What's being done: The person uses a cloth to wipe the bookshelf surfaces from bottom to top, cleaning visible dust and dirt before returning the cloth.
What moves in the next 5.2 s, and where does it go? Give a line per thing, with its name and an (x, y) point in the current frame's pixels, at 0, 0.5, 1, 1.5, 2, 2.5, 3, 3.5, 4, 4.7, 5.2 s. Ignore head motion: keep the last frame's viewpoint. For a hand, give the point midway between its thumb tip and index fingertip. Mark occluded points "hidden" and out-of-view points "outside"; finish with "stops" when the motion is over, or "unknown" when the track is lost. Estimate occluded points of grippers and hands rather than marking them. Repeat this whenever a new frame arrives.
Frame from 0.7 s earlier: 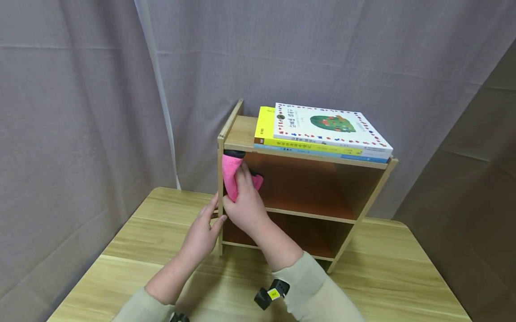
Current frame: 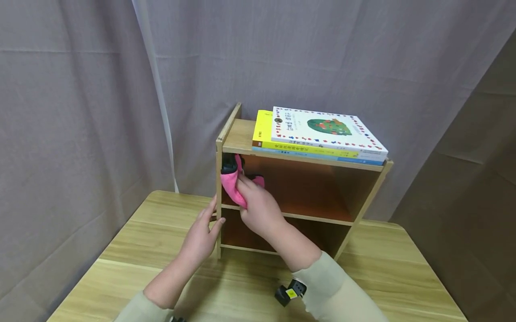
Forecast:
pink cloth with black trim: (235, 182) (239, 185) (241, 190) (242, 195) (248, 201) (265, 209) (286, 207) (318, 207) (359, 204) (439, 184) (456, 171)
right hand: (245, 190) (246, 201) (240, 206) (244, 205) (253, 210) (272, 211) (297, 209) (324, 207) (365, 203) (461, 180) (487, 169)

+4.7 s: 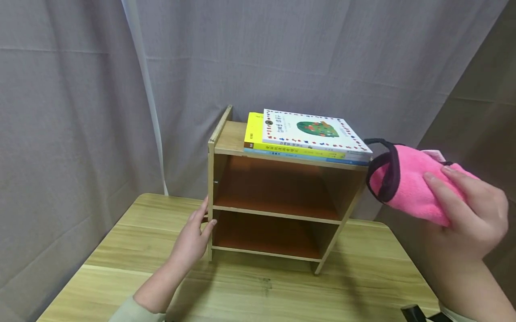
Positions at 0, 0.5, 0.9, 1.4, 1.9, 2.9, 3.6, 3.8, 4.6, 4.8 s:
pink cloth with black trim: (418, 182) (433, 170) (400, 171) (370, 174) (366, 170) (356, 194) (351, 208) (350, 208) (358, 202) (363, 198)
right hand: (437, 178) (459, 168) (423, 166) (377, 183) (361, 185) (348, 208) (344, 219) (344, 219) (355, 209) (367, 201)

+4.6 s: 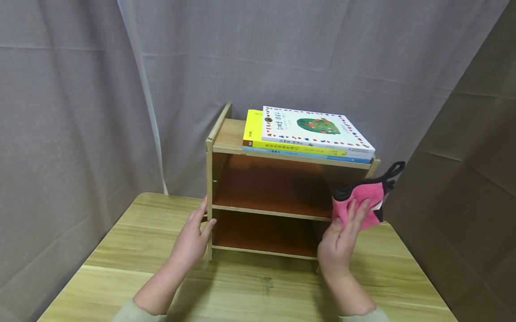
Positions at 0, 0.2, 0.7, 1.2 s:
pink cloth with black trim: (360, 200) (365, 197) (376, 181) (376, 183)
right hand: (357, 207) (369, 200) (375, 181) (354, 180)

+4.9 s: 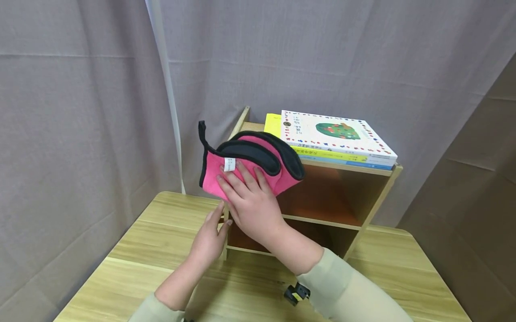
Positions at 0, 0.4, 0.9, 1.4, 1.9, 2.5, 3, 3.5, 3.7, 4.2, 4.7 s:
pink cloth with black trim: hidden (242, 180) (240, 189) (240, 190) (241, 190) (242, 192) (233, 190) (226, 166) (230, 148) (238, 112) (235, 114)

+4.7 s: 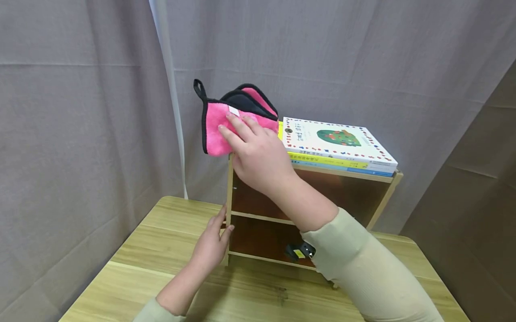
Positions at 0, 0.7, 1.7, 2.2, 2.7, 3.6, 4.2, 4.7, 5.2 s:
pink cloth with black trim: (238, 120) (238, 132) (235, 137) (231, 142) (233, 144) (235, 145) (227, 153) (234, 176) (259, 230)
right hand: (236, 139) (239, 144) (237, 152) (233, 161) (223, 161) (232, 162) (229, 171) (236, 203) (264, 246)

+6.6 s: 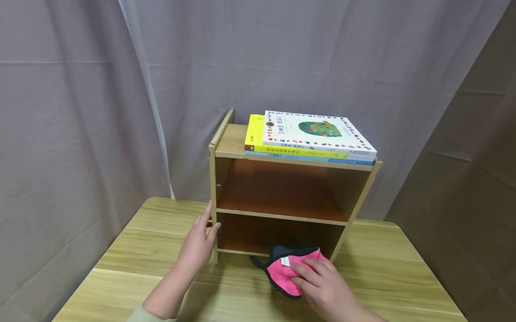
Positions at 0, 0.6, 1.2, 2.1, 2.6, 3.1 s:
pink cloth with black trim: (296, 270) (300, 280) (304, 293) (306, 299) (309, 299) hidden
right hand: (301, 280) (304, 294) (307, 310) (320, 288) (331, 281) unknown

